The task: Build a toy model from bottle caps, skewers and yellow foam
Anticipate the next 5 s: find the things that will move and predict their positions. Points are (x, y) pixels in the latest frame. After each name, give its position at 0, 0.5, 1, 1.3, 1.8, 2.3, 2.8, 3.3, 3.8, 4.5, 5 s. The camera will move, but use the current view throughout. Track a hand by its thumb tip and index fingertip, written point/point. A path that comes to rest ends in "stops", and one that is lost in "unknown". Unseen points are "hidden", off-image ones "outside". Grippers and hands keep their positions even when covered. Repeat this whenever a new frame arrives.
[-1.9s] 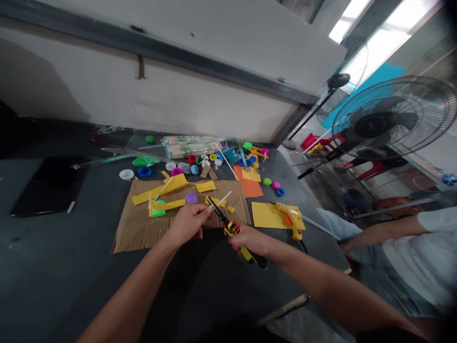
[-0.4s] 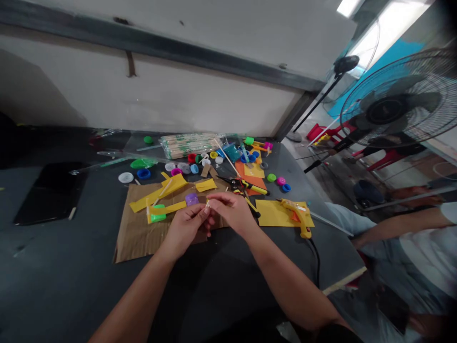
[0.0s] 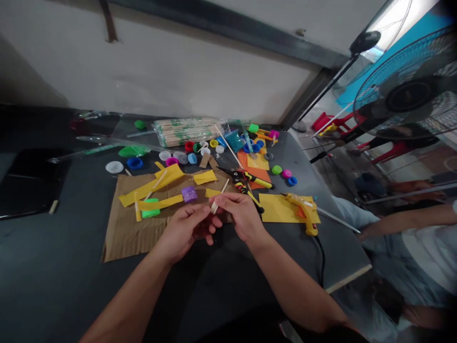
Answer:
bunch of short wooden skewer pieces: (214, 207) (216, 208) (210, 203) (212, 205) (192, 196) (200, 200) stops
left hand: (216, 209)/(219, 216) (222, 214)/(222, 221) (216, 210)/(216, 218) (217, 211)/(215, 221) (196, 198)/(202, 203) (203, 203)/(206, 212) (205, 203)/(208, 212) (201, 203)/(206, 211) (205, 206)/(209, 213) (205, 202)/(209, 203) (205, 203)/(209, 203)
right hand: (214, 198)/(211, 198) (217, 200)/(213, 201) (215, 202)/(210, 198) (213, 203)/(212, 200) (196, 192)/(195, 192) (201, 198)/(202, 195) (202, 201)/(199, 198) (201, 198)/(200, 194) (203, 198)/(204, 196) stops

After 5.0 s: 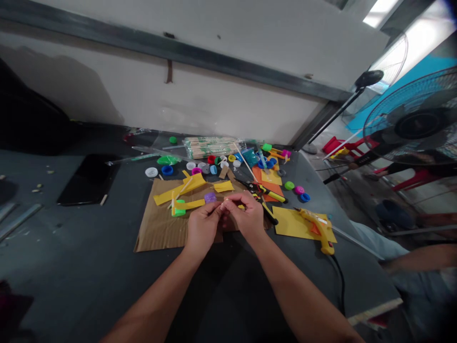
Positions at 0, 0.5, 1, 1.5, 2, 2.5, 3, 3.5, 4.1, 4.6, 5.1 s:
yellow and black snips: (259, 191) (259, 191) (259, 191) (259, 191) (282, 214) (275, 236) (266, 239) (257, 240) (258, 241) stops
bunch of short wooden skewer pieces: (223, 203) (225, 201) (225, 201) (225, 199) (227, 201) (237, 209) (231, 203) (224, 198) stops
left hand: (228, 206)/(230, 206) (228, 204)/(229, 204) (226, 203)/(228, 202) (226, 203)/(225, 201) (231, 204)/(228, 201) (239, 215)/(235, 213) (234, 208)/(229, 208) (229, 203)/(222, 204) stops
right hand: (226, 202)/(225, 201) (231, 197)/(228, 199) (233, 199)/(229, 198) (260, 209)/(269, 185) (285, 237)/(280, 213) (275, 255)/(271, 230) (271, 259)/(263, 243) (259, 260)/(249, 243) (260, 263)/(251, 248) (261, 266)/(255, 253) (260, 269)/(256, 256)

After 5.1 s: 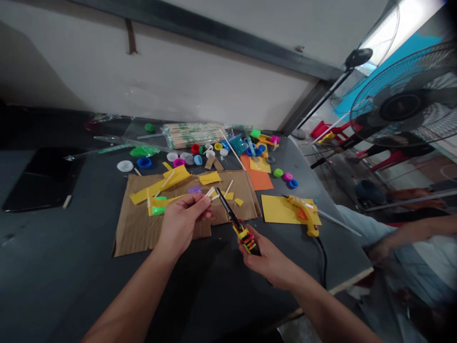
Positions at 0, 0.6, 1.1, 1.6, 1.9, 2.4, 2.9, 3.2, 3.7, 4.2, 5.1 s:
yellow and black snips: (246, 236) (249, 232) (252, 199) (255, 196) (255, 196) (249, 200) (257, 195) (228, 221) (226, 224) stops
bunch of short wooden skewer pieces: (210, 192) (210, 193) (217, 197) (222, 206) (220, 211) (213, 202) (200, 194) (195, 196) (194, 200) stops
left hand: (214, 199)/(210, 202) (214, 199)/(210, 203) (220, 203)/(218, 206) (228, 212)/(225, 218) (231, 216)/(225, 229) (219, 204)/(220, 207) (208, 195)/(210, 199) (206, 197)/(203, 206) (204, 199)/(205, 207) (201, 201)/(200, 214) (204, 201)/(205, 209)
right hand: (247, 261)/(243, 249) (248, 251)/(242, 234) (246, 209)/(255, 193) (224, 204)/(222, 203) (222, 211)/(220, 207) (241, 216)/(252, 188) (251, 209)/(254, 188) (229, 234)/(223, 207) (230, 236)/(223, 210) (230, 237)/(224, 215) (227, 240)/(222, 213)

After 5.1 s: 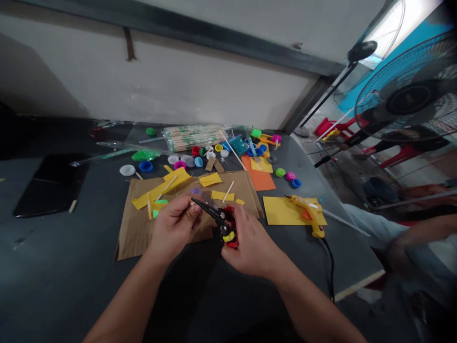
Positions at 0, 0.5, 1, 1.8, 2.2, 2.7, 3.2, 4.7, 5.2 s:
yellow and black snips: (225, 230) (224, 228) (223, 230) (229, 228) (227, 230) (227, 232) (225, 231) (245, 189) (256, 194)
bunch of short wooden skewer pieces: (192, 203) (194, 203) (193, 201) (196, 200) (195, 202) (196, 201) (194, 204) (204, 203) hidden
left hand: (203, 204)/(204, 211) (204, 205)/(203, 214) (206, 204)/(201, 216) (207, 203)/(204, 215) (207, 204)/(199, 219) (207, 204)/(204, 218) (203, 206)/(200, 219) (212, 203)/(210, 215) (230, 247)/(231, 259)
right hand: (228, 242)/(222, 215) (227, 244)/(224, 226) (225, 244)/(222, 223) (229, 242)/(225, 220) (227, 245)/(221, 219) (226, 248)/(223, 228) (225, 244)/(223, 225) (240, 195)/(250, 179) (217, 197)/(215, 177)

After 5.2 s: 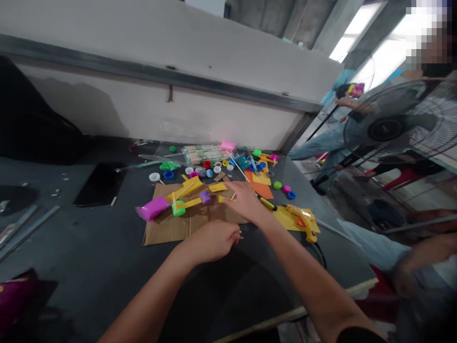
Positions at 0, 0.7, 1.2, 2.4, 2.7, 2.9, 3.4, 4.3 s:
bunch of short wooden skewer pieces: hidden hidden (218, 197) (225, 203) (224, 205) (224, 206) (225, 206) (224, 201)
yellow foam toy frame with green and purple caps: (191, 202) (198, 189) stops
left hand: (234, 237)/(234, 247) (169, 212)/(172, 217) (226, 198)/(226, 201) (226, 205)/(229, 207) (228, 206)/(228, 212) (229, 207)/(228, 212) (232, 209)/(228, 212) (226, 205)/(223, 211)
right hand: (224, 200)/(223, 184) (209, 195)/(209, 182) (224, 196)/(219, 192) (226, 198)/(227, 198) (225, 199)/(225, 200) (224, 200)/(225, 199) (226, 199)/(226, 200) (228, 197)/(226, 199)

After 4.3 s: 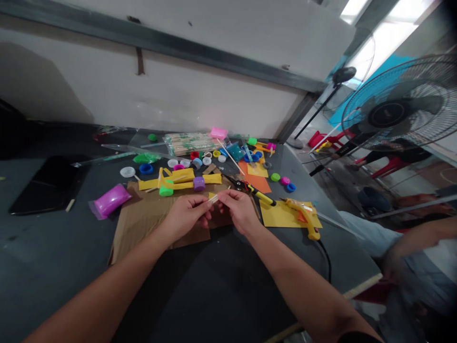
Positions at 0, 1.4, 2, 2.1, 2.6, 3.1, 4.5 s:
left hand: (216, 205)/(213, 212) (217, 206)/(215, 213) (214, 206)/(211, 214) (215, 205)/(212, 215) (214, 199)/(213, 205) (217, 201)/(213, 210) (206, 199)/(206, 209)
right hand: (218, 194)/(216, 196) (217, 198)/(219, 200) (217, 196)/(216, 200) (216, 198)/(216, 202) (220, 193)/(219, 196) (218, 196)/(218, 198) (236, 198)/(243, 178)

